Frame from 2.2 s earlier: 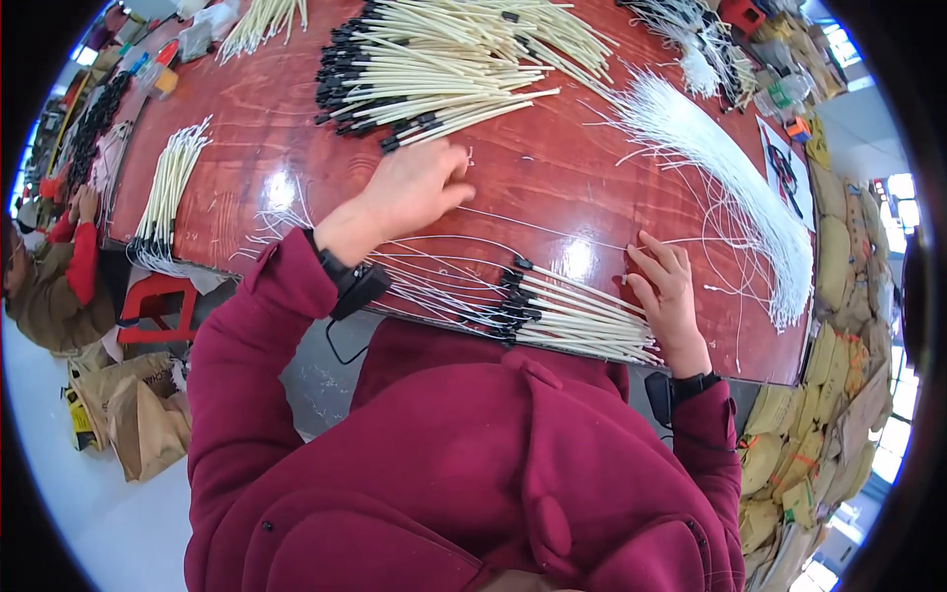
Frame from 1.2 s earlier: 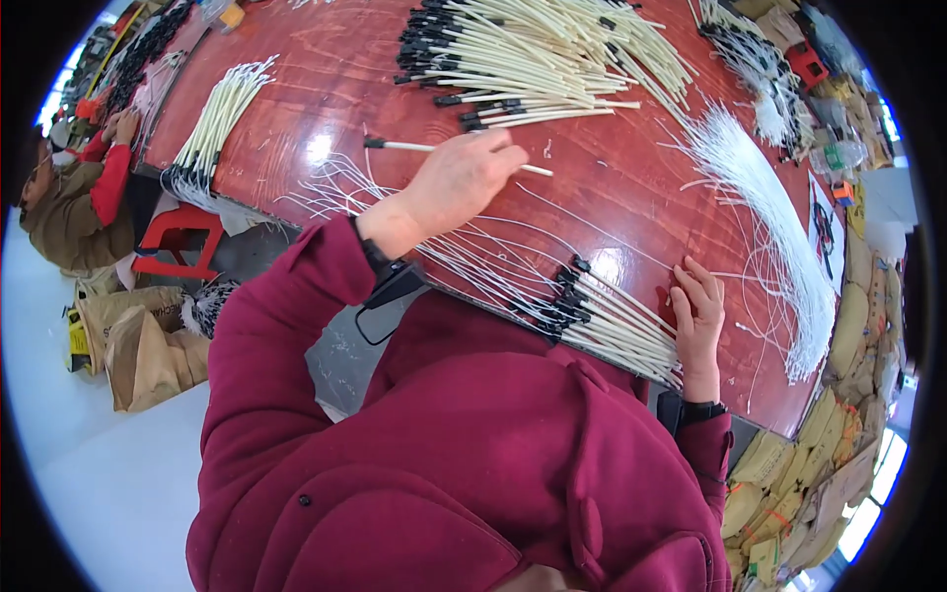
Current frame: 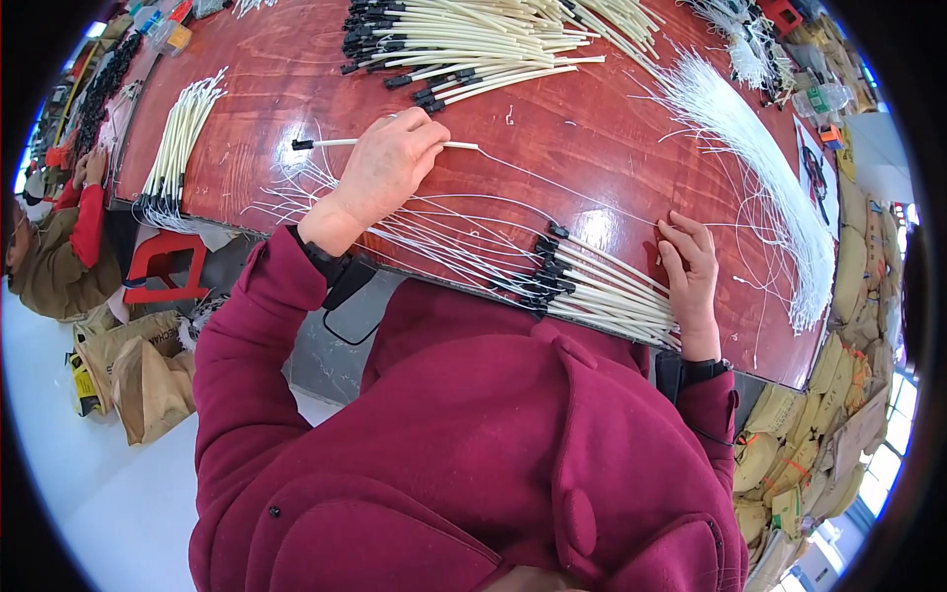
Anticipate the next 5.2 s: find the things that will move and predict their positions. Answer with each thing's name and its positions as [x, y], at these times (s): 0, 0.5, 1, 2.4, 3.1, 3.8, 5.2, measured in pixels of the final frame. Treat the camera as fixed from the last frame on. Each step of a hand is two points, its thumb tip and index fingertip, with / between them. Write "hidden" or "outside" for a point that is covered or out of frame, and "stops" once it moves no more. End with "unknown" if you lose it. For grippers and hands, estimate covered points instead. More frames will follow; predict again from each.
cream tube with black tip: [385, 142] [384, 140] [391, 144] [567, 162] [560, 173] [612, 257] hidden
thin white string: [621, 210] [621, 212] [621, 214] [644, 218] [689, 237] [442, 187] hidden
left hand: [439, 147]/[442, 138] [438, 147]/[442, 139] [442, 156]/[446, 148] [498, 110]/[473, 116] [509, 126]/[496, 136] [260, 165]/[250, 166] [647, 172]/[650, 163]
right hand: [668, 244]/[663, 224] [664, 241]/[663, 225] [664, 241]/[662, 224] [629, 203]/[635, 202] [604, 204]/[614, 204] [659, 281]/[667, 265] [665, 266]/[685, 226]

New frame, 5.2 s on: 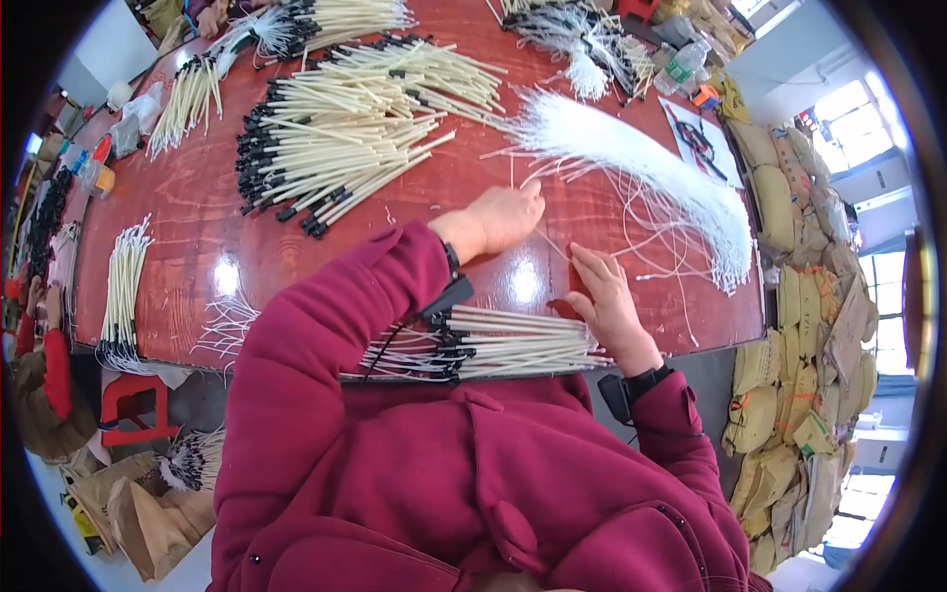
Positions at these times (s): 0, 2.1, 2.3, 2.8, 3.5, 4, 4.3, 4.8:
cream tube with black tip: hidden [299, 293] [306, 296] [306, 299] [420, 243] [430, 244] [432, 246] [433, 253]
thin white string: [559, 249] [517, 246] [514, 247] [513, 246] [517, 246] [521, 251] [522, 254] [533, 246]
left hand: [526, 222]/[527, 213] [355, 276]/[356, 269] [361, 282]/[363, 273] [360, 283]/[362, 274] [480, 259]/[476, 258] [387, 241]/[374, 231] [434, 250]/[434, 246] [440, 253]/[437, 252]
right hand: [567, 299]/[575, 256] [553, 272]/[554, 237] [549, 271]/[553, 236] [547, 271]/[553, 236] [519, 287]/[516, 236] [511, 263]/[503, 211] [530, 277]/[519, 234] [528, 301]/[521, 263]

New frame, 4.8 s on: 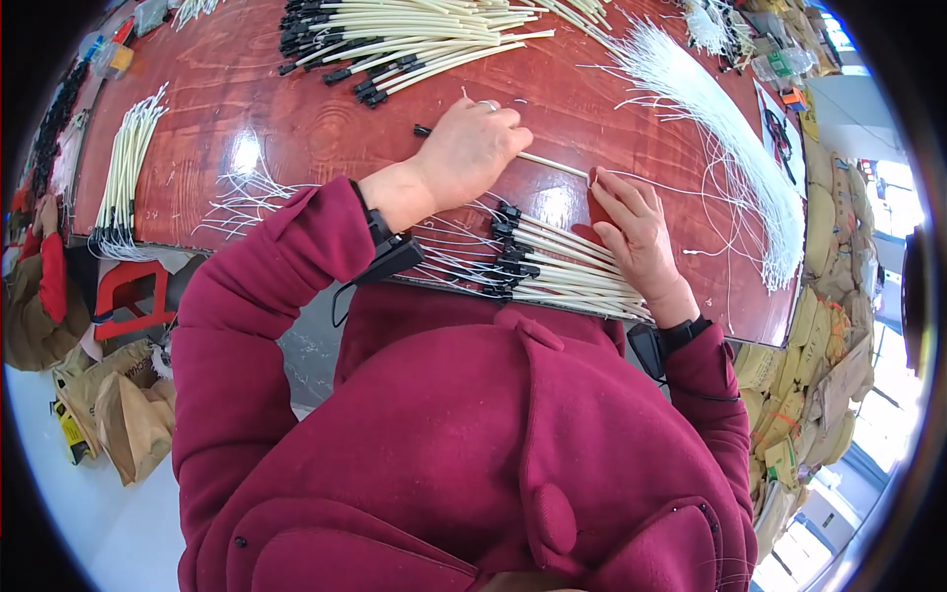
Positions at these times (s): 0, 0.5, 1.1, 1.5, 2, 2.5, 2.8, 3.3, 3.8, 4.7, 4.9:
cream tube with black tip: [503, 149] [511, 151] [514, 152] [514, 151] [513, 151] [511, 152] [517, 147] [523, 153] [525, 153] [544, 159] [542, 155]
thin white string: [614, 172] [604, 169] [608, 172] [604, 178] [606, 178] [603, 178] [614, 185] [622, 188] [627, 189] [624, 202] [618, 199]
left hand: [511, 151]/[508, 149] [473, 149]/[475, 133] [484, 148]/[490, 148] [485, 147]/[491, 148] [487, 147]/[494, 147] [489, 149]/[495, 145] [490, 142]/[492, 138] [493, 146]/[493, 139] [496, 149]/[505, 144] [519, 162]/[535, 152] [516, 157]/[540, 142]
right hand: [595, 229]/[596, 185] [595, 207]/[609, 152] [595, 178]/[600, 160] [608, 185]/[612, 171] [608, 193]/[609, 162] [577, 212]/[595, 165] [599, 194]/[618, 156] [612, 193]/[613, 186] [610, 194]/[609, 190] stops

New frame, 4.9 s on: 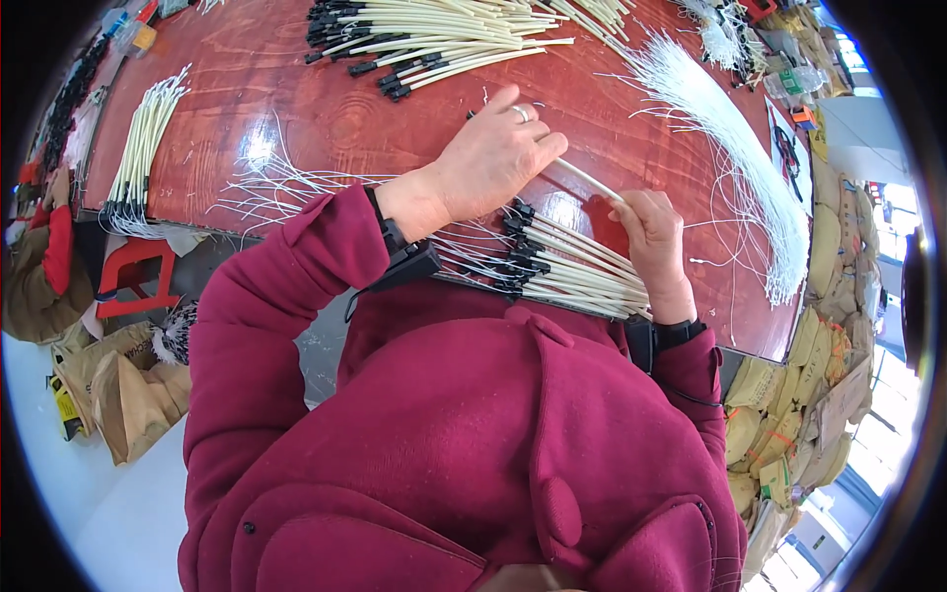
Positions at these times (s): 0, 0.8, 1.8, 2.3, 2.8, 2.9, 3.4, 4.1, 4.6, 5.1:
cream tube with black tip: [556, 158] [574, 188] hidden hidden hidden hidden hidden hidden hidden hidden
thin white string: [629, 206] [470, 137] hidden hidden hidden hidden hidden hidden hidden hidden
cream tube with black tip: hidden hidden hidden hidden hidden hidden [474, 57] [414, 121] [377, 162] [383, 163]
thin white string: hidden hidden hidden [647, 215] [645, 207] [643, 205] [630, 203] stops
left hand: [532, 158]/[556, 145] [330, 80]/[322, 80] [630, 125]/[620, 108] [504, 170]/[506, 163] [484, 159]/[484, 150] [486, 155]/[485, 141] [499, 79]/[497, 60] [448, 129]/[455, 122] [410, 161]/[415, 152] [414, 160]/[419, 151]
right hand: [618, 204]/[615, 199] [650, 230]/[648, 224] [647, 246]/[653, 217] [654, 217]/[668, 182] [649, 247]/[661, 210] [651, 249]/[662, 210] [653, 248]/[661, 211] [661, 243]/[665, 211] [657, 241]/[662, 210] [651, 239]/[661, 209]

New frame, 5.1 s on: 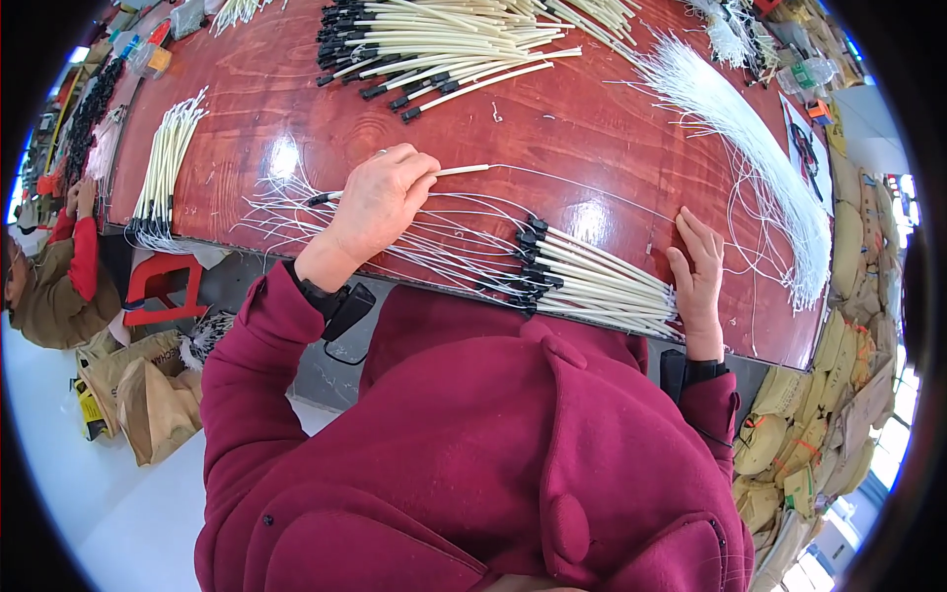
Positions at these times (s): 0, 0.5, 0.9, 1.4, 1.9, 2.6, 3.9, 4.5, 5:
cream tube with black tip: [398, 181] [414, 156] [431, 153] [433, 151] [432, 147] [434, 151] [551, 170] [569, 173] [562, 171]
thin white string: [644, 209] [634, 191] [635, 187] [635, 195] [640, 203] [641, 203] [659, 189] [660, 185] [647, 195]
left hand: [429, 177]/[433, 167] [447, 161]/[454, 149] [487, 141]/[504, 120] [495, 143]/[528, 132] [497, 148]/[541, 135] [492, 156]/[490, 150] [549, 169]/[551, 163] [567, 177]/[568, 172] [481, 152]/[473, 138]
right hand: [669, 248]/[679, 217] [667, 250]/[675, 216] [671, 250]/[674, 214] [668, 249]/[673, 216] [669, 249]/[674, 215] [653, 251]/[661, 206] [650, 246]/[654, 205] [624, 242]/[642, 186] [633, 221]/[641, 169]

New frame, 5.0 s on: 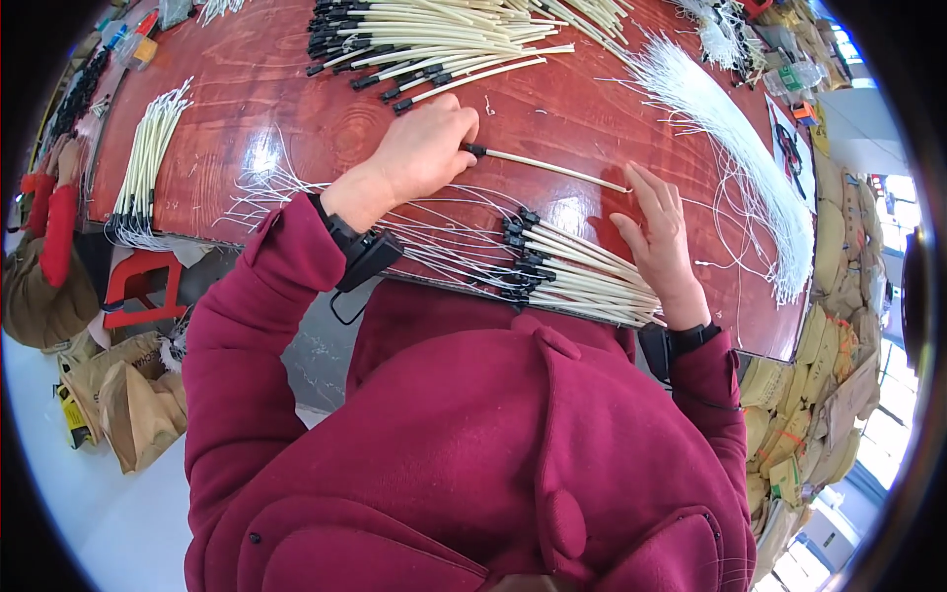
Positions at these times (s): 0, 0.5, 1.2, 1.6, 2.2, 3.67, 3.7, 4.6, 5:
cream tube with black tip: [547, 166] [558, 183] [540, 197] [612, 225] [599, 251] stops
thin white string: [633, 189] [612, 217] [594, 194] [438, 180] hidden hidden hidden hidden hidden
cream tube with black tip: hidden hidden hidden hidden [472, 77] [472, 77] [472, 77] [476, 87] [420, 130]
left hand: [469, 146]/[461, 131] [496, 155]/[497, 135] [432, 118]/[441, 98] [197, 151]/[197, 140] [524, 165]/[520, 153] [478, 165]/[482, 159] [480, 163]/[484, 157] [525, 89]/[535, 82] [470, 135]/[473, 130]
right hand: [619, 214]/[628, 163] [580, 196]/[587, 191] [568, 198]/[570, 193] [631, 236]/[630, 214] [631, 252]/[634, 217] [645, 218]/[654, 182] [646, 220]/[656, 185] [657, 213]/[650, 189] [659, 205]/[651, 182]

